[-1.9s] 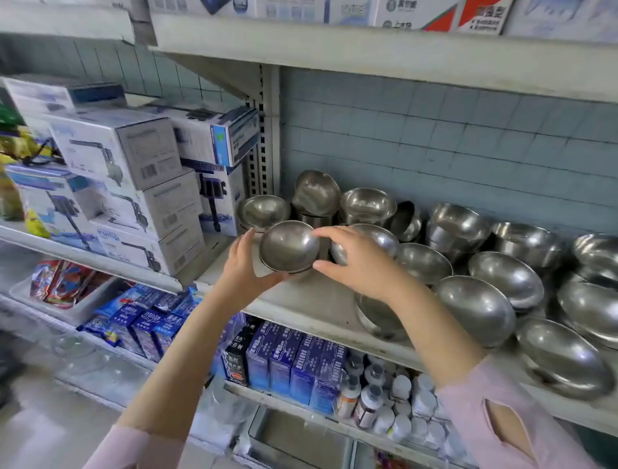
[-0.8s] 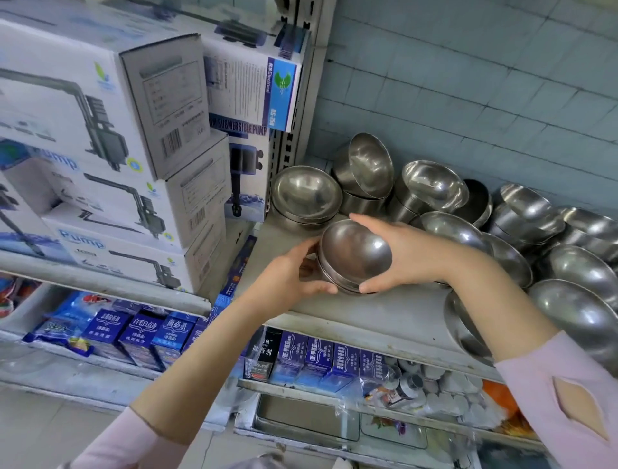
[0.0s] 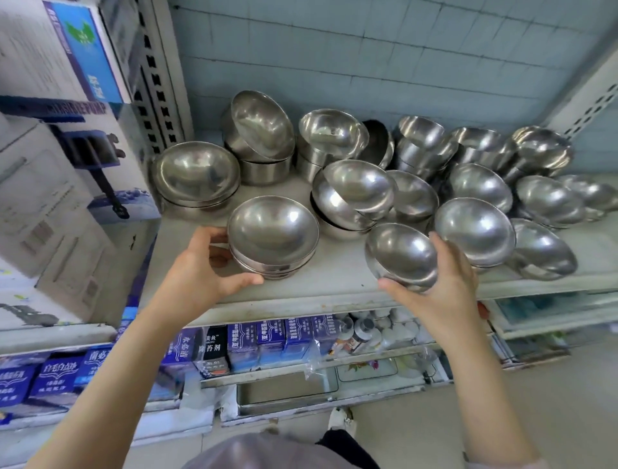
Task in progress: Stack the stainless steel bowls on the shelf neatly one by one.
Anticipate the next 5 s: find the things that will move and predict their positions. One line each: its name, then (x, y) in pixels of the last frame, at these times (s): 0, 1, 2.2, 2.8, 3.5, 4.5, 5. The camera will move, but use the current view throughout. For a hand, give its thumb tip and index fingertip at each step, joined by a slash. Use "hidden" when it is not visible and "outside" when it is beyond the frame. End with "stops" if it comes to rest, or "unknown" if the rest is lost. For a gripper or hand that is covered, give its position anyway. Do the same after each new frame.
stainless steel bowl: (273, 273) (271, 277) (281, 275) (288, 277) stops
stainless steel bowl: (273, 233) (270, 266) (282, 265) (289, 268) (289, 269) stops
stainless steel bowl: (401, 256) (282, 214) (291, 221) (298, 223) (297, 223) (290, 260) (286, 263)
stainless steel bowl: (195, 173) (195, 173) (197, 172) (195, 180) (195, 218) (293, 213) (290, 217)
stainless steel bowl: (197, 207) (197, 207) (199, 207) (203, 216) (204, 258) (174, 230) (174, 230)
left hand: (265, 282)/(233, 233) (268, 285)/(237, 239) (228, 208)/(152, 182) (195, 219)/(154, 197) (203, 271)/(164, 241) (287, 255)/(255, 228) (288, 272)/(255, 197)
right hand: (380, 282)/(431, 229) (275, 264)/(327, 184) (287, 286)/(309, 232) (303, 286)/(318, 236) (299, 286)/(316, 235) (291, 290)/(313, 234) (291, 289)/(312, 230)

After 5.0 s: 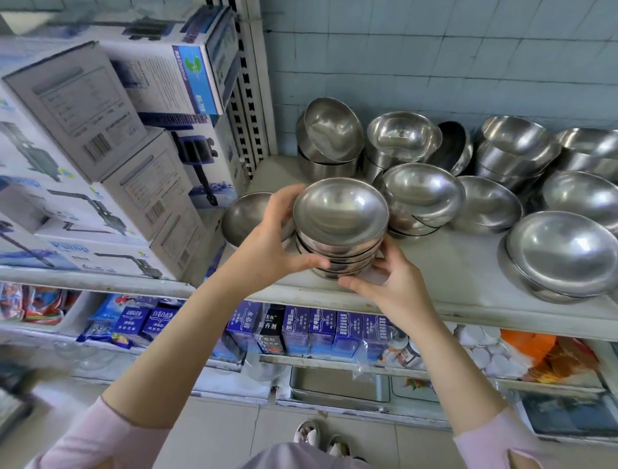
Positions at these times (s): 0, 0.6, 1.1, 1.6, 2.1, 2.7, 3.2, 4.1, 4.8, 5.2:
stainless steel bowl: (336, 276) (331, 275) (330, 275) (334, 275) (331, 273) (330, 275) (289, 235) (280, 218) stops
stainless steel bowl: (337, 268) (332, 268) (331, 268) (335, 267) (334, 265) (333, 267) (289, 226) (279, 207) stops
stainless steel bowl: (339, 259) (334, 260) (332, 260) (336, 257) (337, 256) (336, 258) (288, 217) (278, 196) stops
stainless steel bowl: (341, 215) (339, 215) (338, 211) (344, 215) (350, 221) (339, 247) (289, 207) (277, 185) stops
stainless steel bowl: (247, 219) (247, 219) (247, 219) (259, 222) (303, 164) (338, 200) (290, 168) (275, 154) stops
stainless steel bowl: (412, 233) (412, 233) (412, 233) (412, 233) (412, 233) (412, 233) (412, 233) (392, 232) (402, 237) (387, 258)
stainless steel bowl: (404, 221) (404, 221) (404, 221) (404, 221) (404, 221) (404, 221) (404, 221) (388, 211) (402, 228) (390, 249)
stainless steel bowl: (422, 192) (422, 192) (422, 192) (422, 192) (422, 192) (422, 192) (422, 192) (416, 193) (410, 192) (394, 214)
left hand: (330, 264)/(310, 194) (325, 251)/(305, 194) (321, 245)/(305, 197) (278, 251)/(227, 204) (309, 201)/(263, 138) (333, 236)/(301, 153) (248, 236)/(246, 205) (394, 239)/(369, 176) (407, 234)/(385, 188) (392, 258)/(365, 204)
right hand: (336, 283)/(366, 230) (341, 266)/(376, 213) (341, 259)/(373, 211) (339, 281)/(369, 229) (337, 281)/(372, 223) (335, 279)/(366, 227) (288, 240)/(309, 207) (414, 208)/(449, 169) (428, 220)/(437, 163) (415, 254)/(425, 180)

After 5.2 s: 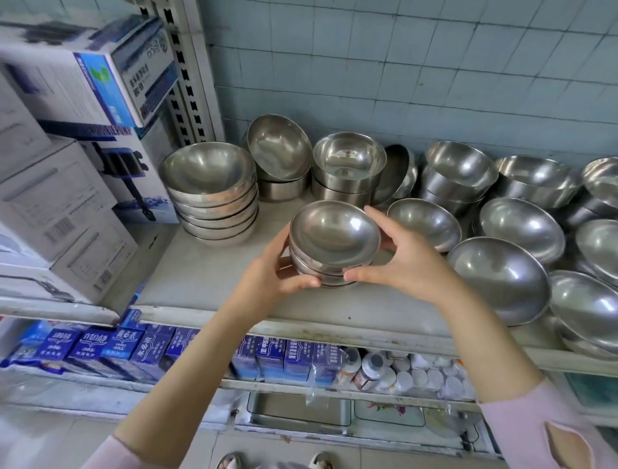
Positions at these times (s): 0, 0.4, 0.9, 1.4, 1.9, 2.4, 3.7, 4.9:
stainless steel bowl: (334, 236) (335, 235) (329, 228) (327, 229) (327, 229) (328, 260) stops
stainless steel bowl: (426, 224) (426, 224) (422, 226) (407, 228) (395, 195) (326, 219) (336, 224) (330, 254)
stainless steel bowl: (502, 278) (502, 278) (502, 278) (502, 278) (502, 278) (502, 278) (439, 226) (337, 212)
stainless steel bowl: (459, 311) (459, 311) (459, 311) (459, 311) (459, 311) (459, 311) (459, 311) (426, 268)
right hand: (344, 280)/(362, 202) (347, 278)/(361, 204) (411, 245)/(434, 192) (393, 257)/(424, 199) (390, 226)/(397, 146) (308, 254)/(330, 172) (413, 247)/(484, 195) (399, 288)/(453, 232)

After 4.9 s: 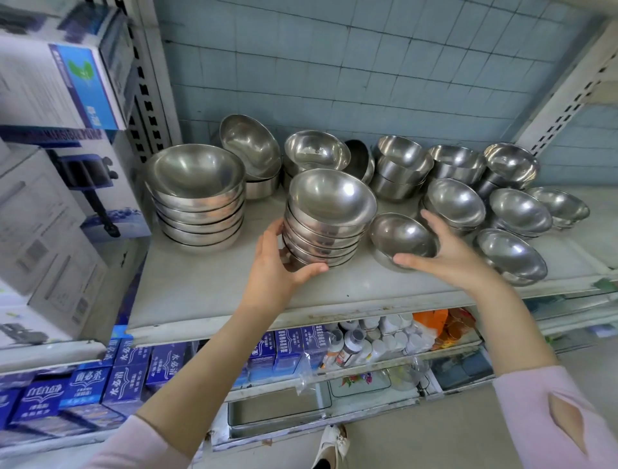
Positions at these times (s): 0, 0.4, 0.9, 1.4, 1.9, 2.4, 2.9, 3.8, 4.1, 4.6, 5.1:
stainless steel bowl: (323, 266) (321, 265) (321, 262) (310, 259) (295, 256) stops
stainless steel bowl: (323, 258) (322, 257) (322, 254) (311, 251) (297, 245) stops
stainless steel bowl: (323, 250) (323, 250) (323, 245) (312, 243) (298, 233) stops
stainless steel bowl: (325, 241) (325, 240) (327, 210) (313, 234) (300, 221) stops
stainless steel bowl: (331, 201) (332, 200) (323, 196) (316, 221) (302, 210) stops
stainless steel bowl: (402, 241) (400, 239) (365, 161) (324, 182) (305, 177) stops
stainless steel bowl: (452, 229) (452, 229) (452, 229) (452, 229) (452, 229) (452, 229) (456, 229) (433, 257) (427, 257) (442, 254) (459, 247)
stainless steel bowl: (455, 202) (455, 202) (455, 202) (455, 202) (455, 202) (455, 202) (461, 203) (424, 245) (425, 250) (442, 246) (457, 240)
stainless steel bowl: (510, 256) (510, 256) (510, 256) (510, 256) (510, 256) (516, 251) (527, 254) (462, 211) (439, 219) (444, 218) (456, 213)
left hand: (327, 267)/(285, 220) (325, 267)/(285, 220) (328, 268)/(288, 221) (323, 263)/(277, 218) (305, 260)/(246, 225) (426, 265)/(402, 227) (458, 235)/(425, 197) (431, 253)/(392, 221) (419, 256)/(389, 224) (439, 255)/(400, 225) (458, 250)/(410, 220)
right hand: (394, 258)/(418, 208) (390, 262)/(418, 210) (361, 191)/(388, 122) (318, 212)/(343, 139) (334, 206)/(353, 150) (486, 261)/(528, 237) (514, 280)/(537, 233) (458, 235)/(463, 182) (444, 246)/(450, 191) (502, 216)/(524, 181) (501, 224)/(529, 190)

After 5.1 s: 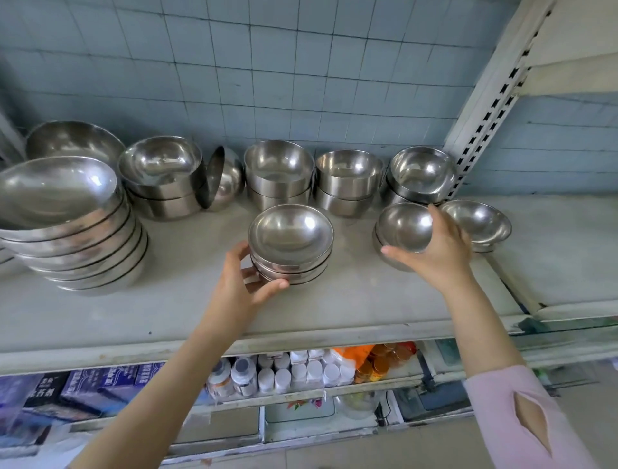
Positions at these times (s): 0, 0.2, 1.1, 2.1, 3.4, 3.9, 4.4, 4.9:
stainless steel bowl: (294, 278) (295, 279) (295, 280) (297, 279) (246, 285) (201, 281) stops
stainless steel bowl: (292, 269) (293, 270) (295, 272) (295, 272) (245, 276) (200, 271) stops
stainless steel bowl: (291, 236) (293, 236) (293, 263) (298, 264) (240, 267) (190, 262) stops
stainless steel bowl: (407, 227) (407, 227) (292, 227) (291, 225) (248, 253) (202, 249) (195, 247) (197, 246)
stainless steel bowl: (390, 259) (390, 259) (390, 259) (396, 229) (245, 217) (196, 214) (186, 213) (190, 211)
left hand: (289, 283)/(256, 242) (292, 282)/(262, 241) (286, 282)/(260, 241) (289, 280)/(261, 241) (247, 284)/(213, 245) (201, 284)/(154, 238) (197, 285)/(151, 236) (198, 280)/(161, 239)
right hand: (382, 247)/(430, 205) (385, 244)/(430, 203) (290, 248)/(317, 172) (379, 250)/(411, 199) (298, 222)/(269, 230) (222, 272)/(224, 228) (221, 258)/(227, 219) (220, 255)/(227, 222)

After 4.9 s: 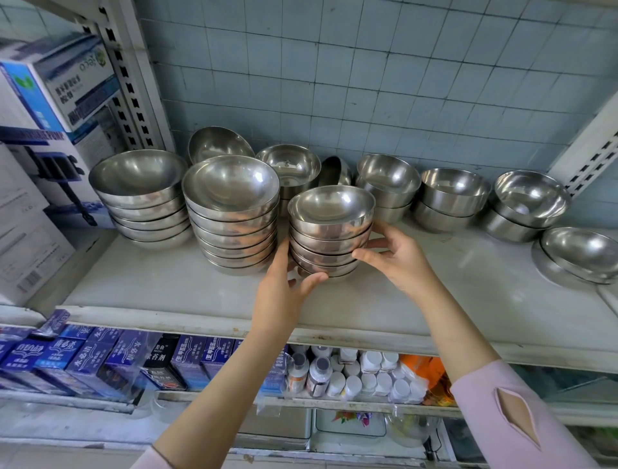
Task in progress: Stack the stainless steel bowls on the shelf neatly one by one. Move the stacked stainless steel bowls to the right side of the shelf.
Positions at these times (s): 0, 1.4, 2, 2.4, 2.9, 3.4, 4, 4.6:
stainless steel bowl: (231, 186) (231, 186) (231, 186) (232, 178) (233, 153) (474, 219) (449, 259) (442, 286)
stainless steel bowl: (581, 251) (581, 251) (581, 251) (581, 251) (581, 251) (581, 251) (591, 245) (457, 254)
left hand: (328, 273)/(293, 233) (332, 283)/(284, 243) (258, 263)/(260, 248) (248, 208)/(246, 202) (251, 177)/(252, 174) (484, 248)/(476, 246) (469, 296)/(433, 238) (474, 298)/(425, 244)
right hand: (350, 252)/(356, 223) (353, 266)/(356, 223) (334, 276)/(355, 221) (325, 276)/(356, 221) (362, 256)/(387, 218) (568, 240)/(595, 223) (584, 266)/outside (469, 282)/(472, 223)

